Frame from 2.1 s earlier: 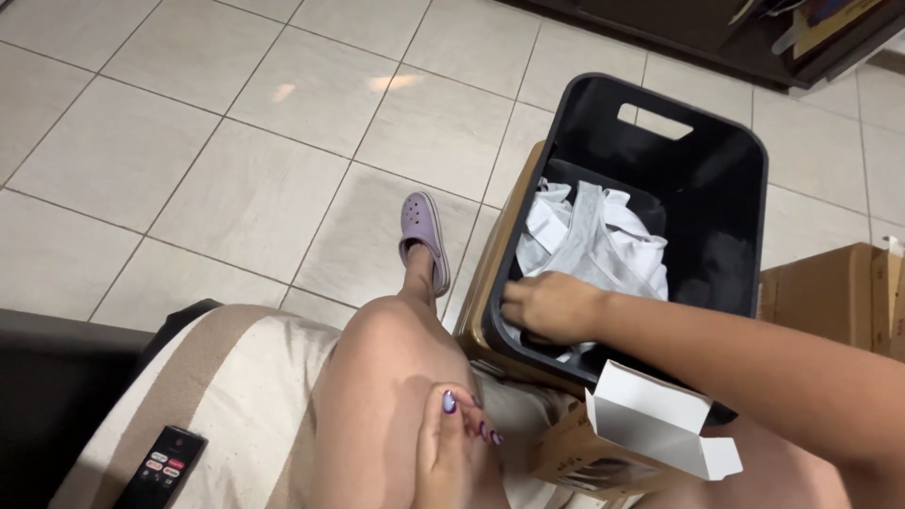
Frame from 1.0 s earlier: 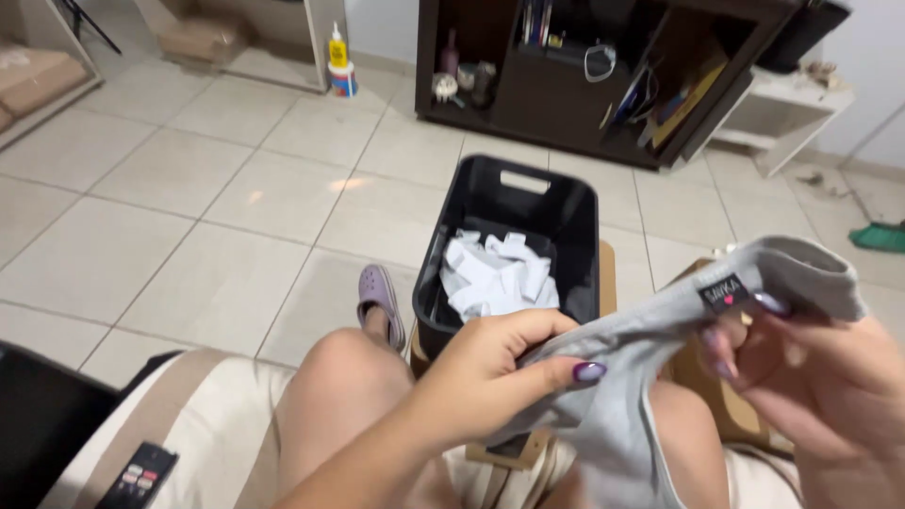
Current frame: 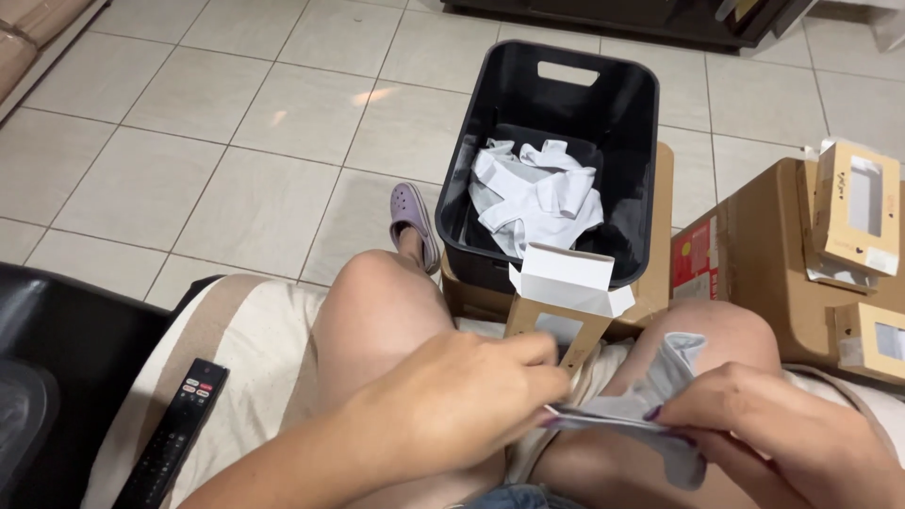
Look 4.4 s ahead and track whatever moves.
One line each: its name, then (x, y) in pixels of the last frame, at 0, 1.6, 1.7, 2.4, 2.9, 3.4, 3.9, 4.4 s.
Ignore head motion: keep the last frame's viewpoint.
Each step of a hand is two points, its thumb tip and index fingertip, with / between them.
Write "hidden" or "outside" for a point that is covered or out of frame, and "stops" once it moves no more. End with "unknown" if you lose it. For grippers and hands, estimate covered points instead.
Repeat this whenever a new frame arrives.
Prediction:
gray underwear: (643, 410) (643, 424) (645, 435) (614, 455) (602, 430) (603, 422) (617, 429) (592, 423)
left hand: (536, 417)/(549, 395) (585, 487)/(636, 460) (594, 482)/(582, 457) (547, 424)/(552, 435) (581, 384)/(559, 384) (592, 419)/(591, 351) (580, 403)/(555, 350) (574, 414)/(603, 389)
right hand: (685, 422)/(659, 431) (656, 479)/(635, 429) (662, 479)/(678, 481) (685, 469)/(661, 422) (642, 427)/(611, 393) (658, 422)/(620, 398) (655, 413)/(632, 384) (657, 485)/(627, 477)

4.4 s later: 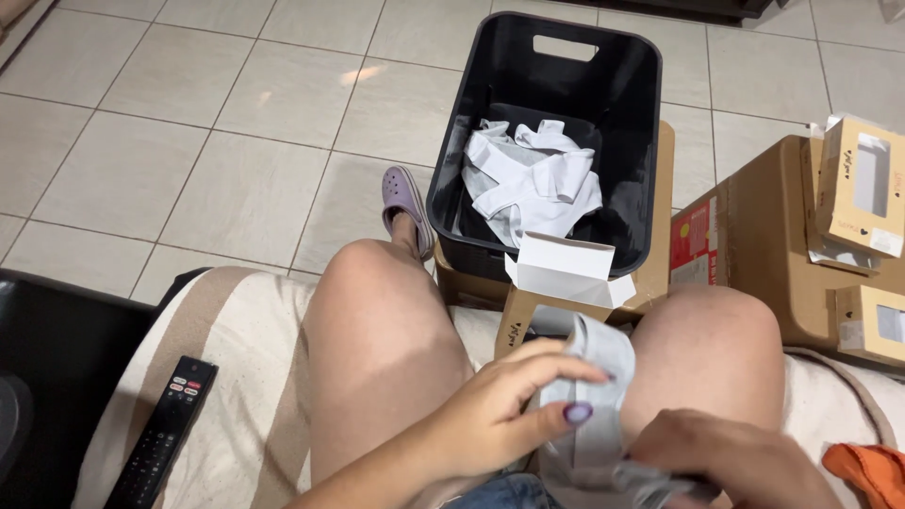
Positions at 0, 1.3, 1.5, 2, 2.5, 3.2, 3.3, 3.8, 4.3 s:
gray underwear: (591, 417) (568, 399) (571, 397) (562, 270) (538, 284) hidden hidden hidden hidden
kraft window box: (554, 305) (554, 305) (554, 305) (543, 302) (541, 310) (553, 317) (552, 317) (566, 323) (568, 318)
left hand: (572, 410)/(603, 380) (569, 413)/(572, 371) (565, 410)/(567, 378) (529, 298)/(529, 285) (531, 307)/(541, 297) (518, 323)/(514, 292) (519, 325)/(515, 293) (531, 336)/(515, 291) (508, 301)/(503, 284)
right hand: (659, 483)/(627, 472) (605, 403)/(600, 390) (612, 404)/(617, 393) (586, 262)/(591, 261) (559, 288)/(557, 286) (534, 307)/(528, 316) (529, 306)/(513, 315) (587, 164)/(576, 167) (552, 179)/(541, 176)

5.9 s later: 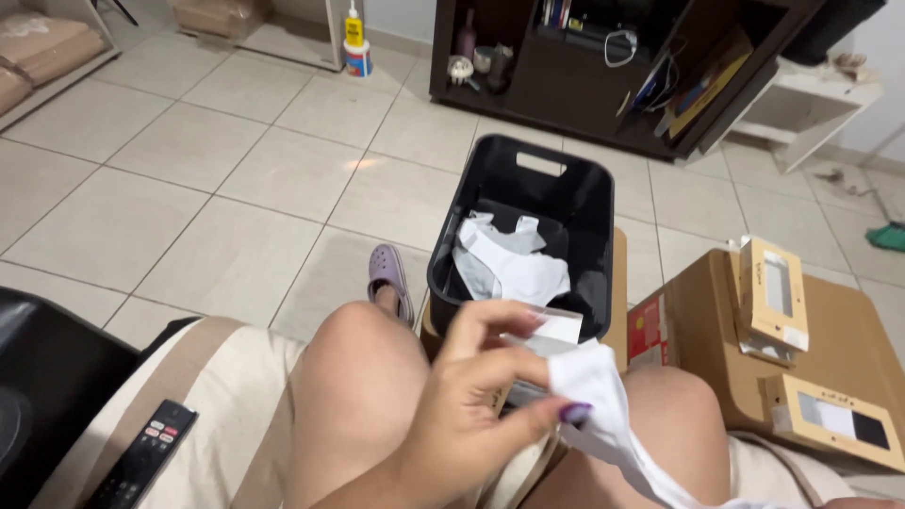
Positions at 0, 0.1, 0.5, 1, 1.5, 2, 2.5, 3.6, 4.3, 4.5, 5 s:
white underwear: (615, 424) (612, 448) (568, 460) (627, 502) outside (571, 484) (586, 468) (571, 444) (576, 472) (596, 452) (573, 474)
left hand: (568, 404)/(564, 385) (595, 427)/(596, 403) (632, 471)/(637, 430) (554, 460)/(556, 473) (543, 480)/(544, 481) (527, 501)/(514, 470) (537, 491)/(531, 504) (542, 445)/(550, 405) (553, 473)/(552, 408) (542, 450)/(534, 378) (553, 451)/(574, 396)

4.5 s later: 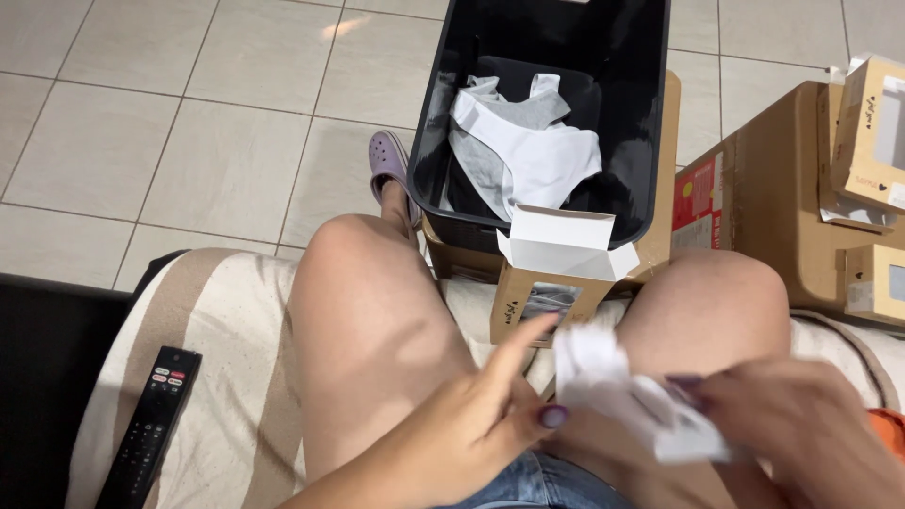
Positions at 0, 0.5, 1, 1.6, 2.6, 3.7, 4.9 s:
white underwear: (629, 396) (600, 426) (636, 441) (633, 439) (574, 398) (548, 266) (564, 279)
left hand: (557, 416)/(550, 311) (574, 401)/(603, 333) outside/(597, 426) (571, 450)/(573, 386) (573, 410)/(596, 359) (531, 280)/(533, 265) (527, 288)/(527, 276)
right hand: (713, 449)/(681, 401) (682, 492)/(644, 459) (681, 395)/(665, 390) (669, 410)/(649, 391) (618, 408)/(618, 408) (564, 267)/(567, 265) (605, 270)/(611, 253)

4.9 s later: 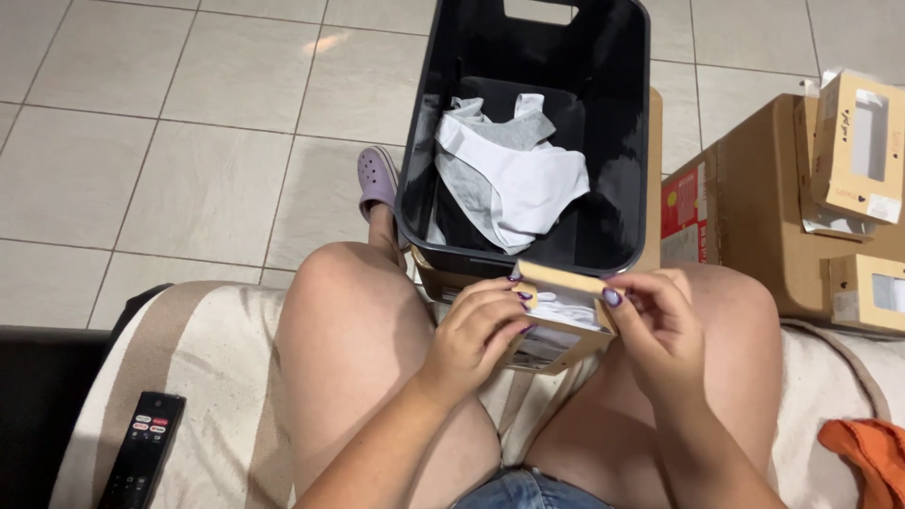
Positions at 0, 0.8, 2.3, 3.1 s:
white underwear: (563, 308) hidden (726, 350) (710, 339)
kraft window box: (554, 328) (545, 328) (685, 380) (671, 376)
orange cloth: (867, 457) (867, 457) (874, 407) outside
left hand: (526, 319)/(526, 307) (511, 323)/(514, 319) (680, 361)/(676, 314) (663, 342)/(658, 303)
right hand: (603, 297)/(609, 279) (603, 327)/(588, 311) (873, 438)/outside outside/(873, 483)

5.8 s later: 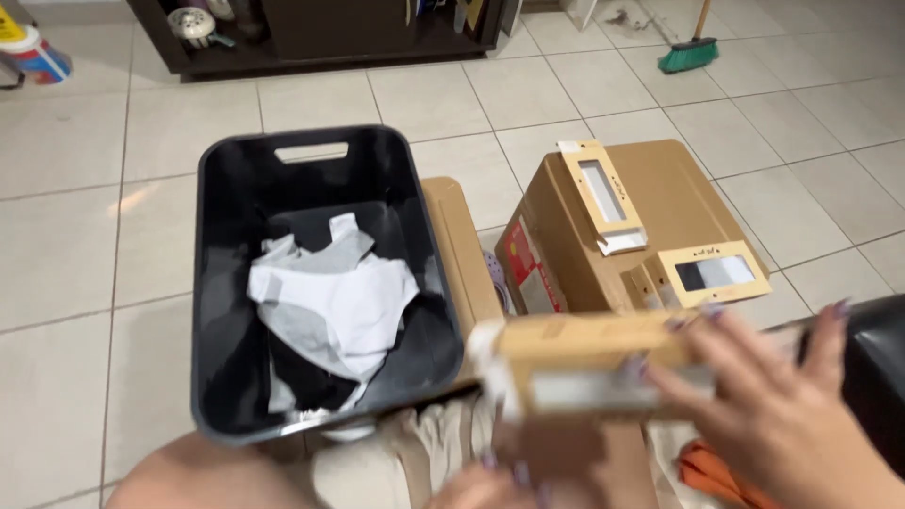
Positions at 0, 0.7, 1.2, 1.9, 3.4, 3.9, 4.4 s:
kraft window box: (608, 368) outside outside outside outside outside (542, 448)
left hand: (543, 479)/(506, 494) outside outside outside outside outside outside/(378, 462)
right hand: (691, 413)/(650, 366) outside/(518, 505) outside/(499, 507) outside outside/(489, 508) outside/(482, 485) (740, 446)/(706, 447)

